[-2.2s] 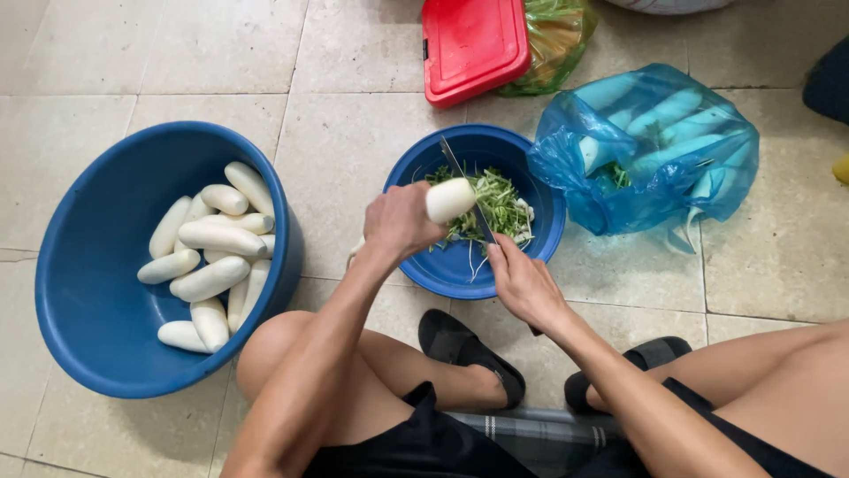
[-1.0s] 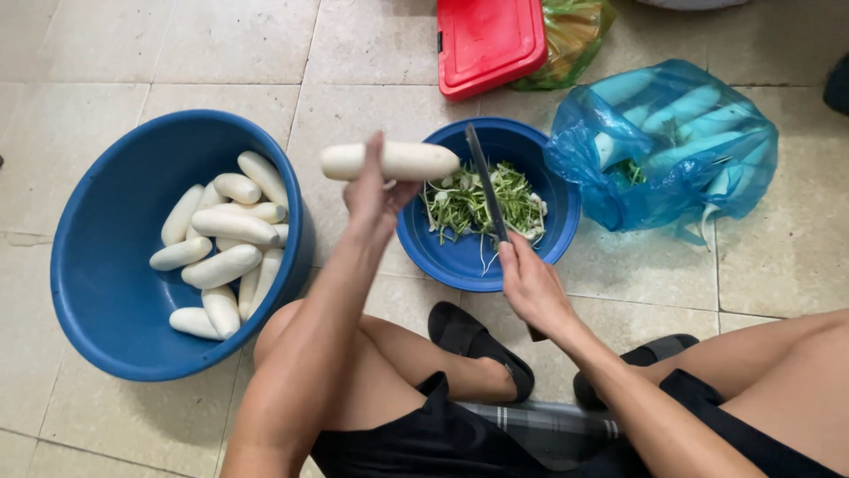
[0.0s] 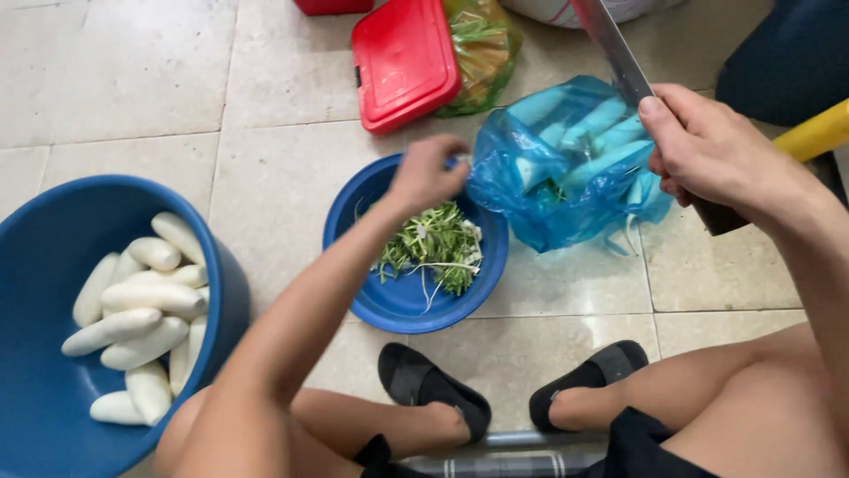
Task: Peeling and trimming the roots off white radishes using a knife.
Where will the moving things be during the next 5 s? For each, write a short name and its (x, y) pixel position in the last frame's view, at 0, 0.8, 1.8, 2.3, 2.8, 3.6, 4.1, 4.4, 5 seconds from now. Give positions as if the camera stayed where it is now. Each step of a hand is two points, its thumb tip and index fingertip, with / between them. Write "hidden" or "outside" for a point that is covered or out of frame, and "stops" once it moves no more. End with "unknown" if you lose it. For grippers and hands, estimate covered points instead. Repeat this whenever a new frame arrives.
kitchen knife with wooden handle: (637, 86) (705, 72) (436, 244) (428, 255) (422, 253) (431, 252) (427, 254) (420, 240) (463, 238)
white radish: (533, 170) (538, 143) (323, 269) (336, 265) (344, 269) (308, 220) (312, 218) (324, 215) (135, 245)
left hand: (465, 164)/(465, 148) (546, 155)/(522, 155) (384, 264)/(357, 228) (391, 269)/(366, 238) (396, 278)/(372, 242) (277, 191)/(297, 202) (273, 197)/(304, 205) (287, 193)/(310, 205) (61, 223)/(129, 214)
right hand: (643, 109)/(632, 112) (715, 96)/(711, 85) (469, 298)/(461, 256) (454, 308)/(452, 275) (448, 299)/(445, 269) (447, 302)/(449, 272) (443, 310)/(447, 282) (427, 272)/(428, 262) (465, 254)/(464, 265)

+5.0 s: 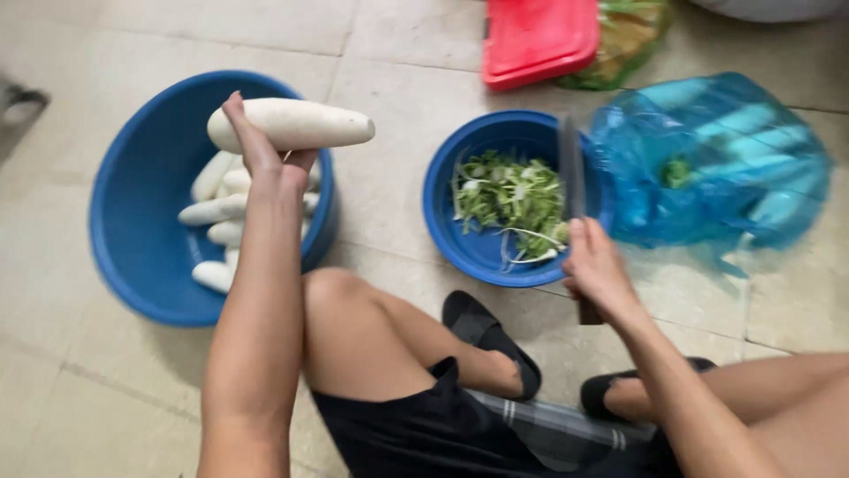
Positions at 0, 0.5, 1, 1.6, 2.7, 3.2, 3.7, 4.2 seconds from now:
kitchen knife with wooden handle: (576, 206) (644, 178) outside outside (702, 119) (700, 147) (621, 199) (572, 213)
white radish: (291, 125) (253, 212) (238, 266) stops
white radish: hidden hidden hidden hidden (586, 158) (607, 121) (519, 167) (500, 188)
left hand: (226, 96)/(271, 106) (210, 195)/(235, 194) (575, 145)/(576, 135) (671, 186)/(670, 187) (543, 135)/(565, 141) (503, 124)/(559, 116) (523, 115)/(520, 125) (498, 211)/(493, 183)
right hand: (575, 223)/(567, 235) (653, 203)/(645, 222) outside/(842, 103) outside (687, 137)/(679, 152) (670, 145)/(666, 152) (603, 210)/(602, 210) (574, 251)/(584, 222)

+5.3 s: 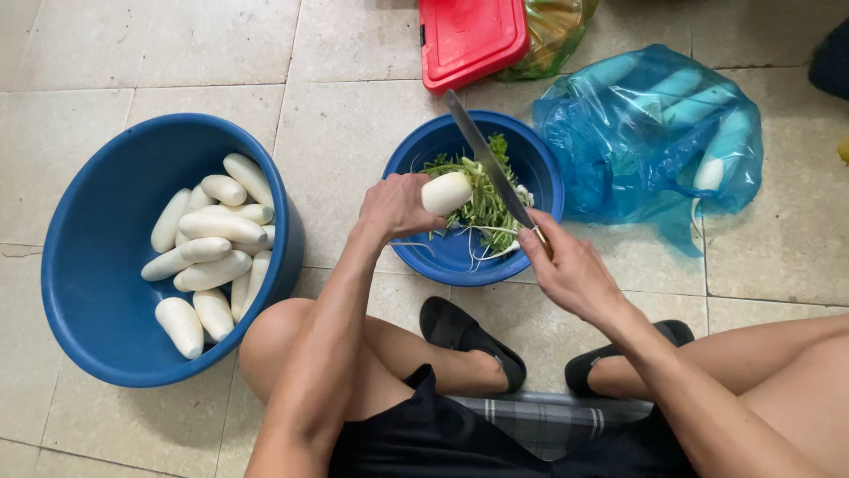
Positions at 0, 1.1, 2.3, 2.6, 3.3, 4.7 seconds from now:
kitchen knife with wooden handle: (512, 199) (481, 203) (477, 211) (475, 215) (477, 214) (521, 210)
white radish: (432, 199) (430, 194) (428, 196) (421, 192) (384, 170) (194, 279)
left hand: (441, 225)/(432, 198) (437, 222)/(425, 203) (433, 223)/(420, 200) (424, 220)/(412, 199) (374, 148)/(379, 160) (199, 254)/(205, 260)
right hand: (524, 233)/(525, 208) (498, 257)/(500, 218) (494, 260)/(497, 224) (495, 268)/(496, 233) (483, 261)/(490, 230) (521, 233)/(519, 229)

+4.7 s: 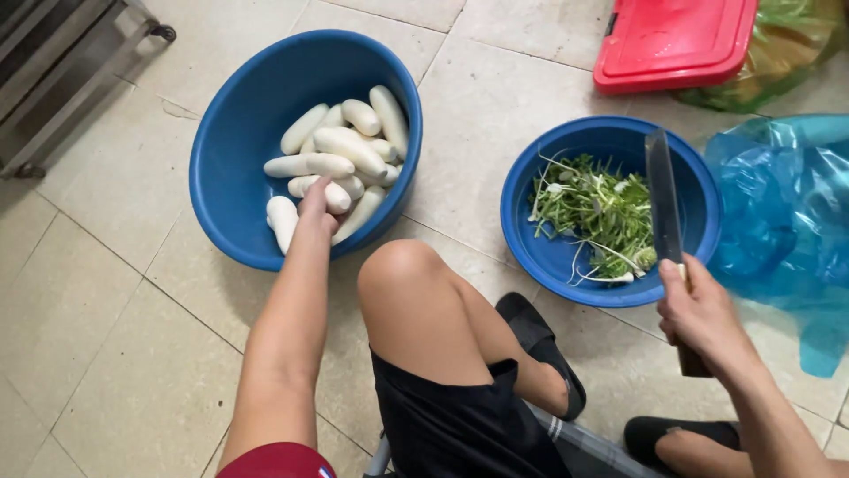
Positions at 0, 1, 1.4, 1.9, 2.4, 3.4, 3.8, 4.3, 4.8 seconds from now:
kitchen knife with wooden handle: (669, 242) outside outside outside (807, 205) (660, 228) (655, 229) (632, 241) (653, 223)
white radish: (320, 193) hidden hidden (355, 210) stops
white radish: outside outside outside (839, 294) (660, 179) (607, 190) (607, 185) (595, 200) (562, 153)
left hand: (327, 173)/(328, 180) (822, 266)/outside outside/(818, 257) (763, 298)/(763, 314) (641, 214)/(618, 176) (589, 214)/(579, 191) (584, 216)/(577, 192) (567, 226)/(567, 199) (549, 120)/(535, 136)
right hand: (661, 265)/(656, 260) outside outside outside (802, 250)/(809, 209) (662, 282)/(671, 246) (658, 291)/(670, 253) (633, 276)/(640, 248) (648, 273)/(661, 242)

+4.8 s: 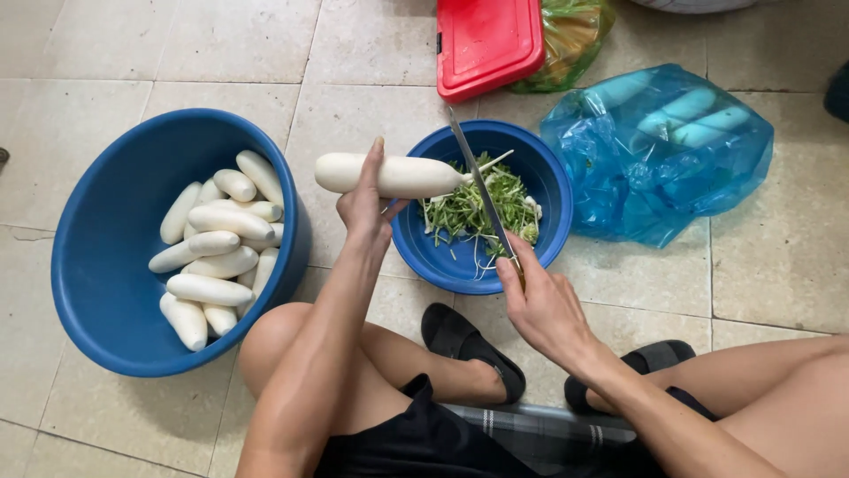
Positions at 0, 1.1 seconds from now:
kitchen knife with wooden handle: (494, 216) (525, 212)
white radish: (389, 177) (184, 190)
left hand: (380, 147)/(382, 162) (153, 165)/(184, 177)
right hand: (501, 263)/(507, 230) (524, 229)/(523, 230)

